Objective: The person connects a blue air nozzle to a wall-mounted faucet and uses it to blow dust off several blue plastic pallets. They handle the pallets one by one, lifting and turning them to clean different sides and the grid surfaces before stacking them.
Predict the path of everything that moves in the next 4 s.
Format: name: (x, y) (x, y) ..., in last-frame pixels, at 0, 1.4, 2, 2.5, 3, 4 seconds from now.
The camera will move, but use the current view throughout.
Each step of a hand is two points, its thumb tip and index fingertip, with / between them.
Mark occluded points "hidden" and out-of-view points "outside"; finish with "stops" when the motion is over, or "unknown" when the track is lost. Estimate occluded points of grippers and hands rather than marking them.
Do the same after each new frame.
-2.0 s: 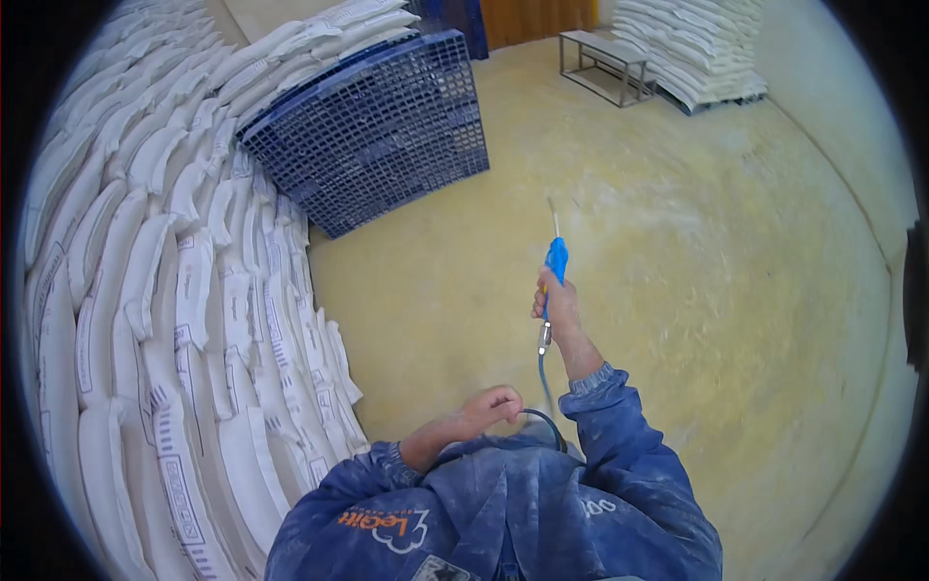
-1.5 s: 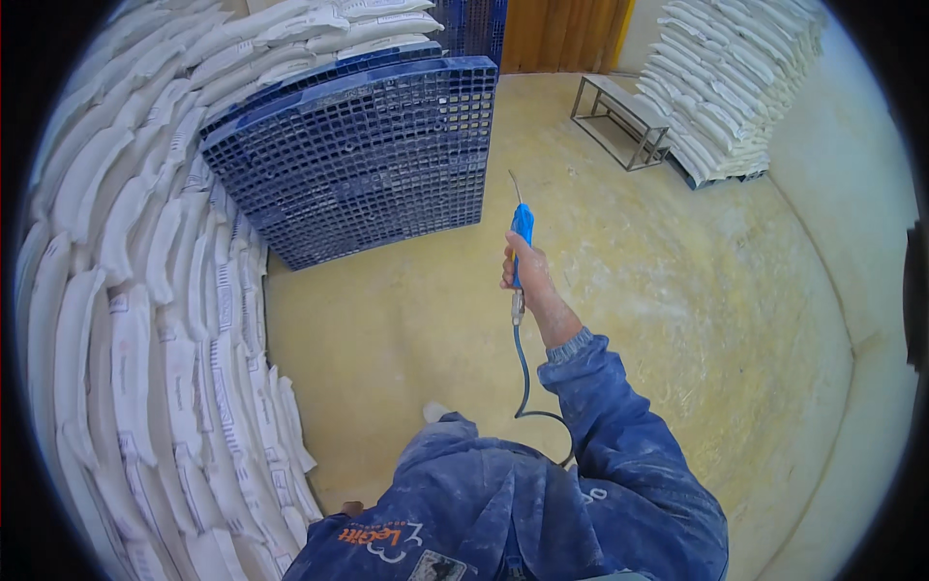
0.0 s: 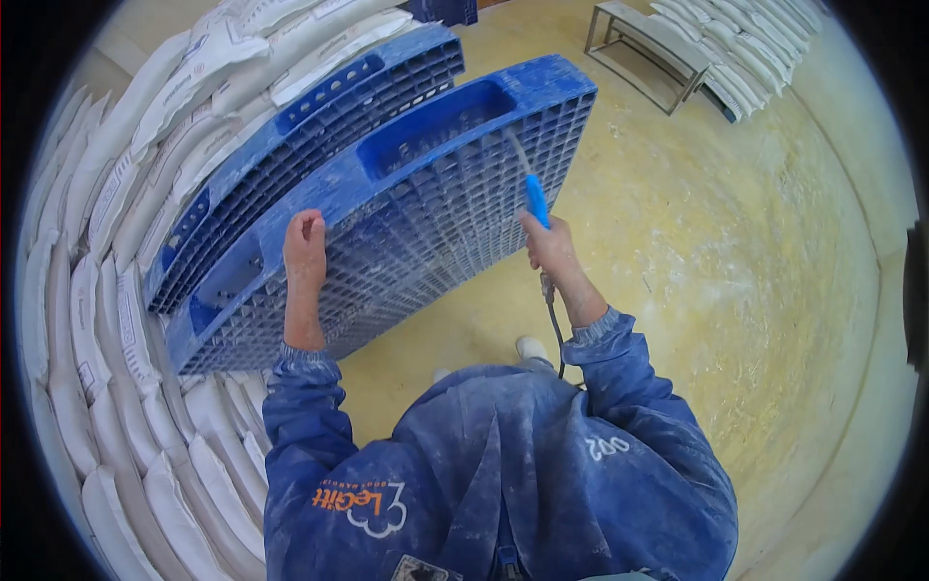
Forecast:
blue air nozzle with hose: (536, 199) (359, 318) (340, 364) (512, 259) (520, 270) (501, 271)
left hand: (318, 220)/(316, 216) (295, 406)/(293, 403) (247, 363)/(246, 359) (276, 316)/(272, 310) (402, 172)/(393, 155) (417, 169)/(399, 161)
right hand: (498, 235)/(507, 252) (365, 338)/(382, 336) (348, 373)/(364, 366) (496, 281)/(504, 293) (525, 271)/(532, 287) (511, 268)/(516, 275)

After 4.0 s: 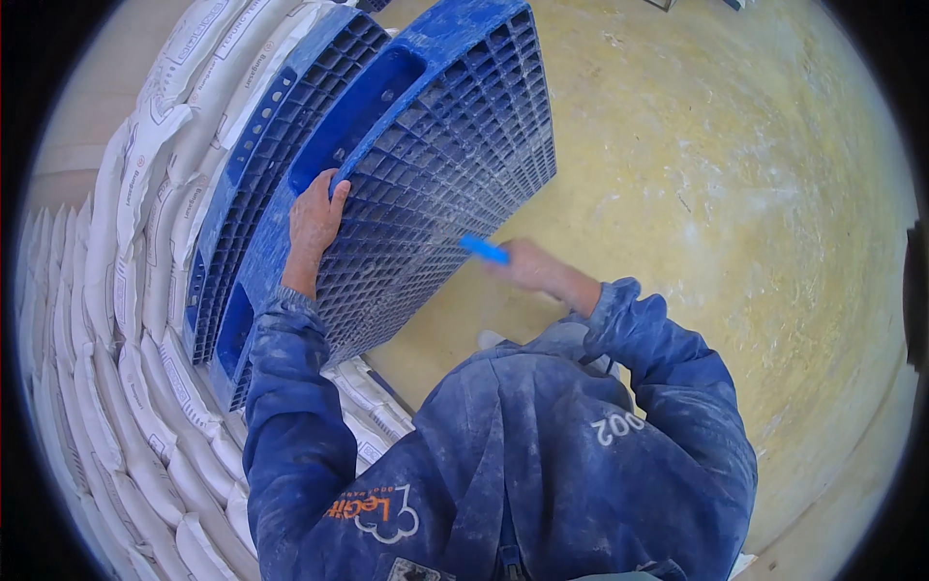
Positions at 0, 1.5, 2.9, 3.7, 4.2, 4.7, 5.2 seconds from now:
blue air nozzle with hose: (485, 250) (525, 224) (528, 240) (602, 174) (546, 164) (423, 192) (264, 335)
blue plastic grid pallet: (418, 196) (418, 200) (419, 177) (442, 169) (415, 181) (406, 197) (406, 197)
left hand: (346, 180)/(333, 173) (313, 190)/(294, 179) (295, 197)/(274, 191) (331, 186)/(315, 182) (344, 182)/(330, 180) (250, 240)/(253, 233) (242, 405)/(245, 407)
right hand: (493, 246)/(506, 247) (513, 244)/(517, 250) (544, 240)/(545, 246) (574, 192)/(576, 203) (548, 191)/(564, 205) (429, 232)/(461, 231) (277, 352)/(298, 339)

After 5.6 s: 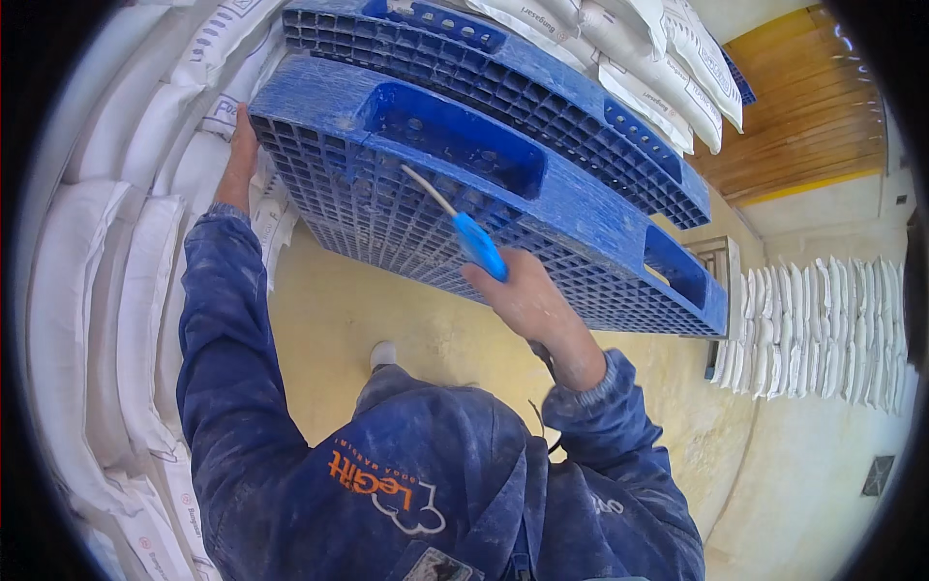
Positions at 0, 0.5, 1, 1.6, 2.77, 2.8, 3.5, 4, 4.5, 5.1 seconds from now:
blue air nozzle with hose: (478, 244) (546, 374) (575, 376) (582, 388) (577, 383) (584, 384) (535, 359) (513, 355) (541, 359) (575, 367)
blue plastic grid pallet: (472, 203) (490, 243) (560, 273) (616, 302) (620, 328) (617, 326) (593, 316) (588, 301) (589, 289) (594, 284)
left hand: (238, 107)/(251, 109) (232, 105)/(254, 106) (360, 179)/(379, 175) (509, 222)/(518, 219) (628, 269)/(633, 250) (624, 270)/(630, 251) (619, 270)/(618, 250) (621, 269)/(613, 247) (618, 265)/(607, 240) (617, 263)/(608, 239)
right hand: (474, 276)/(496, 291) (539, 384)/(540, 386) (566, 386)/(567, 390) (582, 397)/(577, 401) (555, 398)/(547, 393) (565, 392)/(557, 390) (523, 367)/(515, 368) (514, 363)/(506, 365) (541, 366)/(533, 368) (574, 380)/(567, 374)

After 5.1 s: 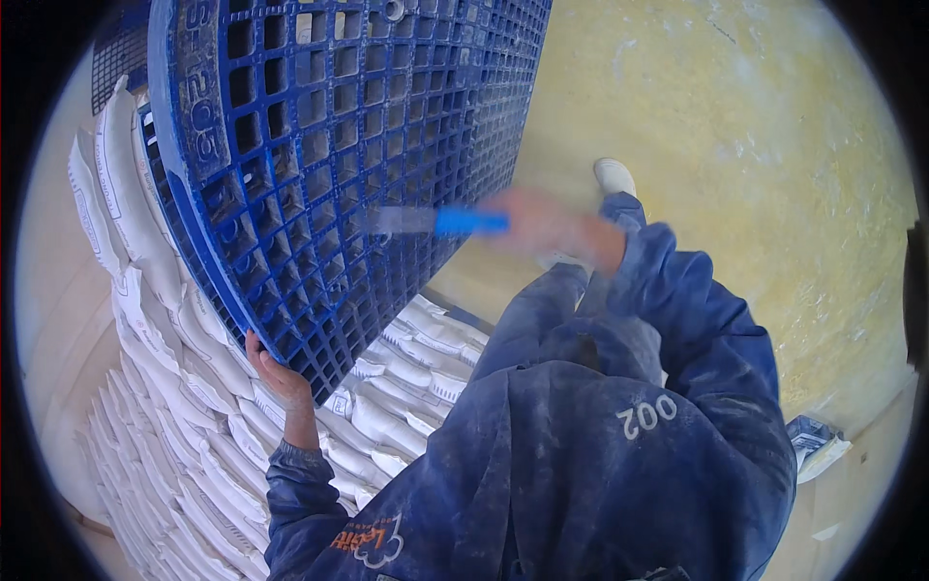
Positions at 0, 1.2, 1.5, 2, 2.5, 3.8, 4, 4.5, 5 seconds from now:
blue air nozzle with hose: (469, 222) (541, 120) (547, 130) (530, 179) (546, 202) (564, 141) (577, 95) (548, 128) (567, 83)
blue plastic grid pallet: (348, 153) (351, 161) (354, 162) (341, 183) (322, 197) (344, 169) (340, 170) (342, 166) (368, 124)
left hand: (260, 356)/(255, 331) (257, 360)/(254, 334) (258, 365)/(255, 337) (262, 378)/(253, 363) (259, 396)/(243, 391) (257, 387)/(247, 380) (249, 388)/(248, 376) (248, 386)/(249, 370) (263, 359)/(258, 333)
right hand: (489, 235)/(491, 224) (536, 156)/(546, 161) (545, 161)/(554, 164) (542, 185)/(545, 187) (560, 200)/(565, 201) (571, 141)/(579, 140) (578, 112)/(583, 117) (563, 124)/(571, 126) (554, 102)/(563, 111)

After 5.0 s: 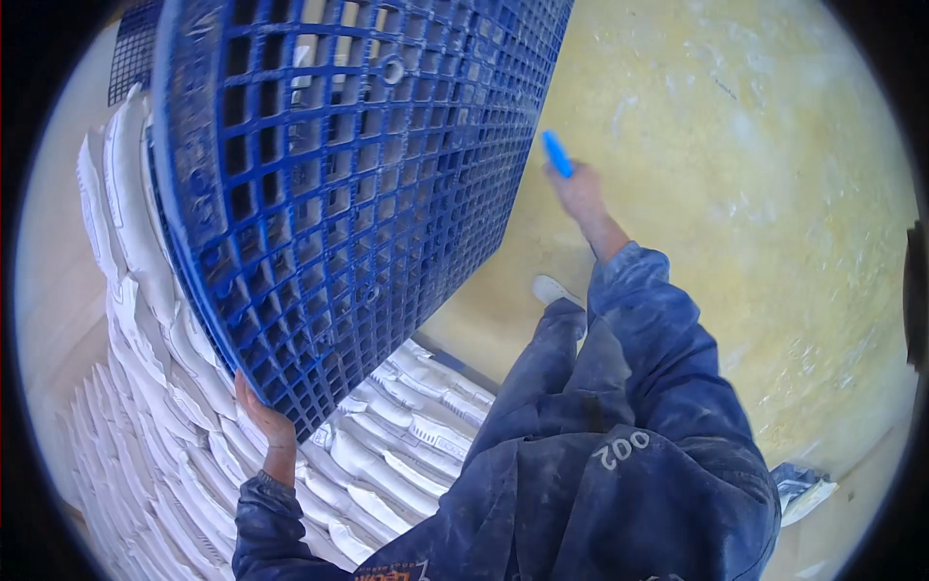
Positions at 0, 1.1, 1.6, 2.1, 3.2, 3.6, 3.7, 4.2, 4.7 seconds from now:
blue air nozzle with hose: (557, 154) (229, 418) hidden (307, 571) (512, 367) (519, 265) (476, 251) (239, 326) (202, 295)
blue plastic grid pallet: (363, 182) (323, 228) (316, 202) (330, 192) (409, 8) (391, 25) stops
left hand: (251, 396)/(247, 371) (284, 390)/(284, 379) (277, 388)/(276, 369) (285, 395)/(285, 375) (250, 236)/(264, 189) (436, 330)/(434, 322) (459, 362)/(460, 361) (417, 354)/(421, 356) (265, 348)/(264, 340)
right hand: (543, 173)/(552, 181) (223, 444)/(242, 434) unknown

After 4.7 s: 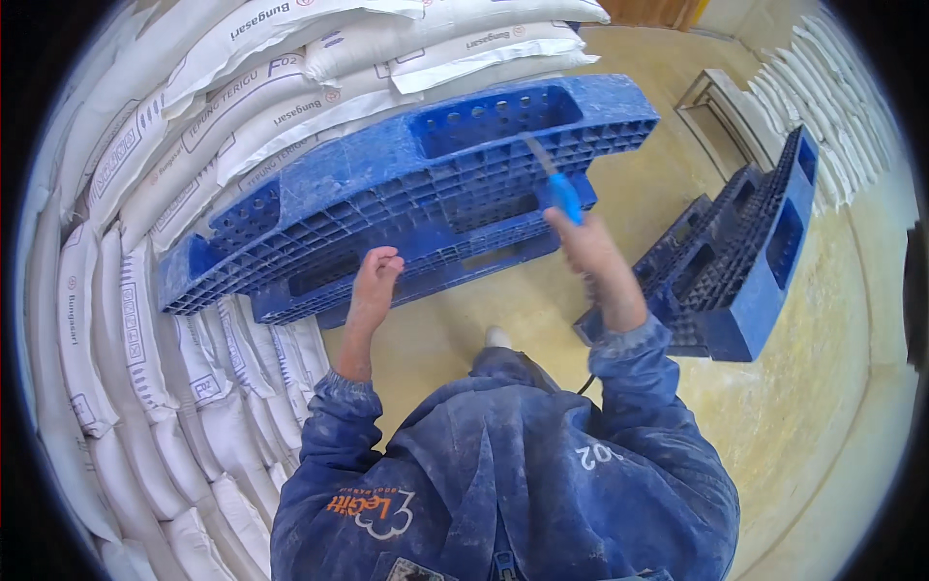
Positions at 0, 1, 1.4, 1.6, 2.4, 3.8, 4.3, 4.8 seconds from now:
blue air nozzle with hose: (563, 196) (258, 273) (361, 229) (567, 202) (528, 261) (497, 273) (524, 252) (498, 279)
left hand: (392, 263)/(390, 253) (172, 279)/(171, 275) (163, 269)/(163, 266) (187, 240)/(188, 235) (445, 157)/(441, 146) (447, 170)/(435, 152) stops
right hand: (532, 222)/(543, 244) (253, 286)/(284, 289) (348, 240)/(372, 262) (538, 219)/(543, 248) (540, 267)/(545, 280) (500, 277)/(504, 294) (514, 266)/(519, 282) (488, 291)/(493, 302)

